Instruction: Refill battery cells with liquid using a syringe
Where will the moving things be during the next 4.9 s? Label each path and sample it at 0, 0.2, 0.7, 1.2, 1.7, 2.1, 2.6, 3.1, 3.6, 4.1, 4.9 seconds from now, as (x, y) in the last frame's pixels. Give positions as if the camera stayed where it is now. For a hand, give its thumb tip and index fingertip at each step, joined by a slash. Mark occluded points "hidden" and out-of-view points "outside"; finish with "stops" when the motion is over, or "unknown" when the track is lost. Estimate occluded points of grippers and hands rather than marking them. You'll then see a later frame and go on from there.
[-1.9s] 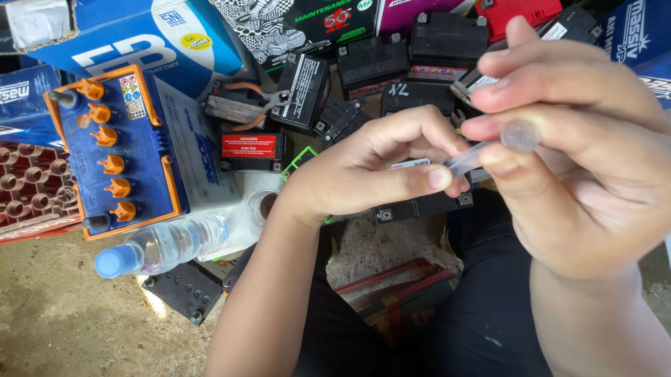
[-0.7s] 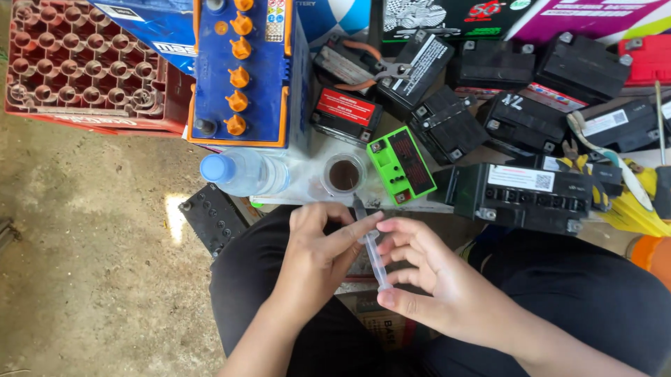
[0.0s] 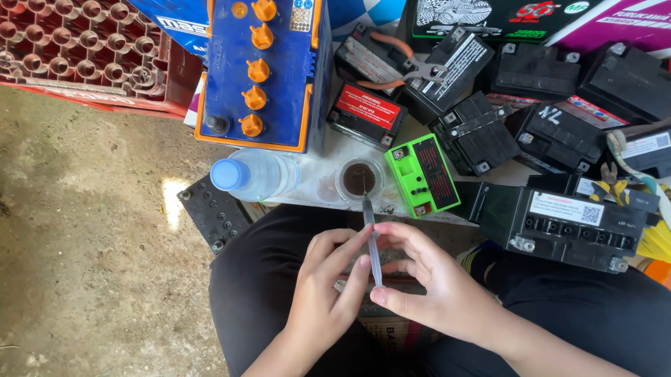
clear plastic syringe with needle: (371, 237) (370, 228) (367, 221) (370, 219) (370, 221) (370, 222) (367, 230) (368, 226) stops
left hand: (367, 264)/(372, 231) (361, 268)/(370, 227) (366, 250)/(364, 218) (362, 225)/(358, 211) (360, 223)/(353, 214) (359, 223)/(363, 203) (356, 211)/(383, 207) (357, 213)/(384, 214) (354, 208)/(383, 218) stops
right hand: (378, 297)/(373, 230) (380, 288)/(370, 222) (369, 280)/(366, 214) (366, 273)/(362, 212) (365, 277)/(361, 212) (366, 280)/(360, 207) (366, 294)/(358, 225) (368, 284)/(358, 230) (367, 284)/(356, 237) (370, 279)/(357, 239) (373, 268)/(359, 240)

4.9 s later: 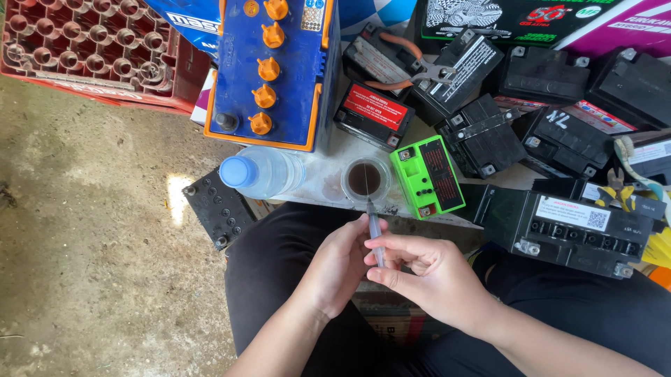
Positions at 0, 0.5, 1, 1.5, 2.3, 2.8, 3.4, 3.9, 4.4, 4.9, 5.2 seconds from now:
clear plastic syringe with needle: (374, 230) (378, 229) (408, 278) outside outside outside outside outside outside outside outside
left hand: (360, 219)/(387, 229) (364, 219)/(388, 229) (389, 258)/(419, 270) (519, 318)/(549, 304) (658, 185)/outside outside outside outside outside outside outside
right hand: (378, 277)/(364, 249) (379, 269)/(368, 248) (405, 313)/(403, 283) outside outside outside outside outside outside outside outside

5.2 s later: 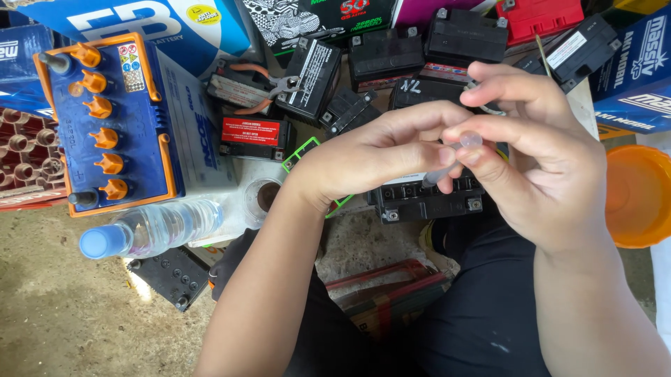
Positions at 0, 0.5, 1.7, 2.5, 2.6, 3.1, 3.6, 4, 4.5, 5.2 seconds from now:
clear plastic syringe with needle: (449, 161) (450, 166) (458, 154) (458, 149) (456, 149) (455, 150) (454, 150) (455, 149) (458, 151) (461, 151)
left hand: (447, 156)/(473, 146) (441, 162)/(469, 148) (446, 158)/(453, 156) (442, 154)/(461, 147) (439, 154)/(459, 145) (438, 156)/(450, 150) (439, 157)/(454, 149) (440, 155)/(451, 150) (444, 154)/(471, 164) (447, 156)/(473, 163)
right hand: (460, 152)/(457, 135) (452, 161)/(451, 147) (465, 138)/(475, 114) (473, 119)/(475, 104) (472, 118)/(476, 102) (464, 120)/(472, 102) (463, 120)/(474, 101) (465, 121)/(475, 104) (469, 117)/(478, 104) (471, 117)/(479, 94)

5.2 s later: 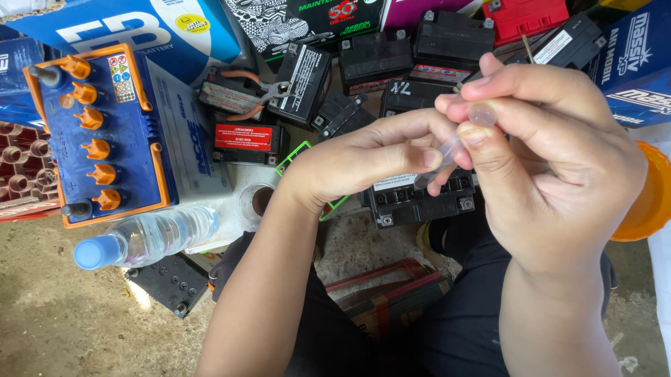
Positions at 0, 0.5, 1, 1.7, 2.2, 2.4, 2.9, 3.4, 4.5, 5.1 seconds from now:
left hand: (435, 157)/(462, 163) (436, 156)/(461, 162) (435, 154)/(458, 163) (438, 154)/(460, 163) (437, 155)/(461, 162) (436, 154)/(460, 161) (435, 155)/(461, 163) (434, 157)/(460, 165) (427, 158)/(458, 160) (409, 170)/(435, 149)
right hand: (456, 117)/(464, 94) (463, 116)/(473, 90) (463, 113)/(472, 90) (466, 109)/(472, 90) (464, 113)/(475, 94) (463, 114)/(476, 92) (466, 106)/(479, 80) (462, 106)/(478, 82) (453, 122)/(468, 96) (455, 138)/(460, 105)

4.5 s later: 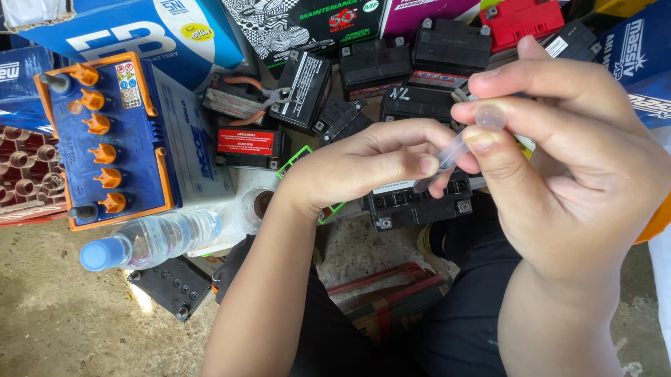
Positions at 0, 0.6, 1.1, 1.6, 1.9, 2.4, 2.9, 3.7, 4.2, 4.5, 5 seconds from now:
clear plastic syringe with needle: (452, 154) (451, 155) (422, 299) (266, 325) (235, 316) (234, 298) (243, 275) (242, 272) (249, 268) (248, 267) (241, 270)
left hand: (433, 162)/(463, 165) (415, 174)/(440, 154) (376, 254)/(372, 179) (253, 297)/(252, 294) (238, 289)/(226, 293) (242, 282)/(219, 282) (212, 267)/(201, 238) (234, 258)/(232, 249) (241, 256)/(234, 253) (239, 255)/(229, 255) (232, 254)/(220, 259)
right hand: (459, 127)/(474, 102) (462, 143)/(467, 110) outside/(461, 313) outside/(268, 279) outside/(228, 284) outside/(230, 282) (244, 329)/(242, 268) (239, 324)/(238, 268) (240, 324)/(236, 272) (241, 323)/(233, 272) (236, 322)/(226, 275)

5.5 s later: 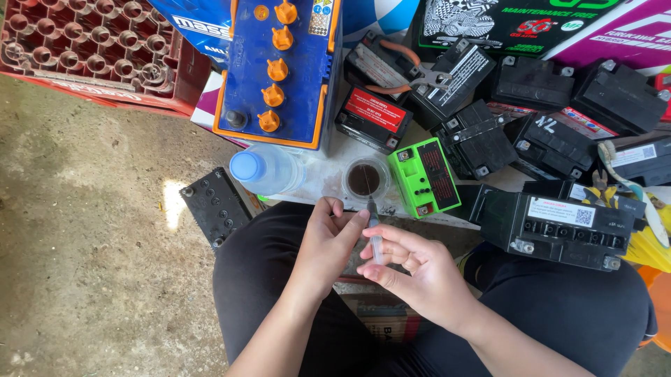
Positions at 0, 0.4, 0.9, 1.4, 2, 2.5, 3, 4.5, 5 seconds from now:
clear plastic syringe with needle: (374, 229) (375, 229) (375, 227) (375, 224) (375, 222) (375, 221) (376, 218) outside outside
left hand: (361, 217)/(344, 217) (361, 216)/(345, 218) (361, 215)/(344, 218) (362, 216)/(344, 217) (361, 216)/(343, 216) (363, 215)/(343, 216) (363, 212)/(346, 215) (588, 183)/(561, 178) (632, 155)/(604, 145)
right hand: (370, 277)/(363, 236) (372, 274)/(366, 236) (373, 271)/(366, 237) (373, 265)/(365, 236) (372, 262)/(362, 238) (371, 258)/(362, 239) (374, 248)/(366, 234) outside outside

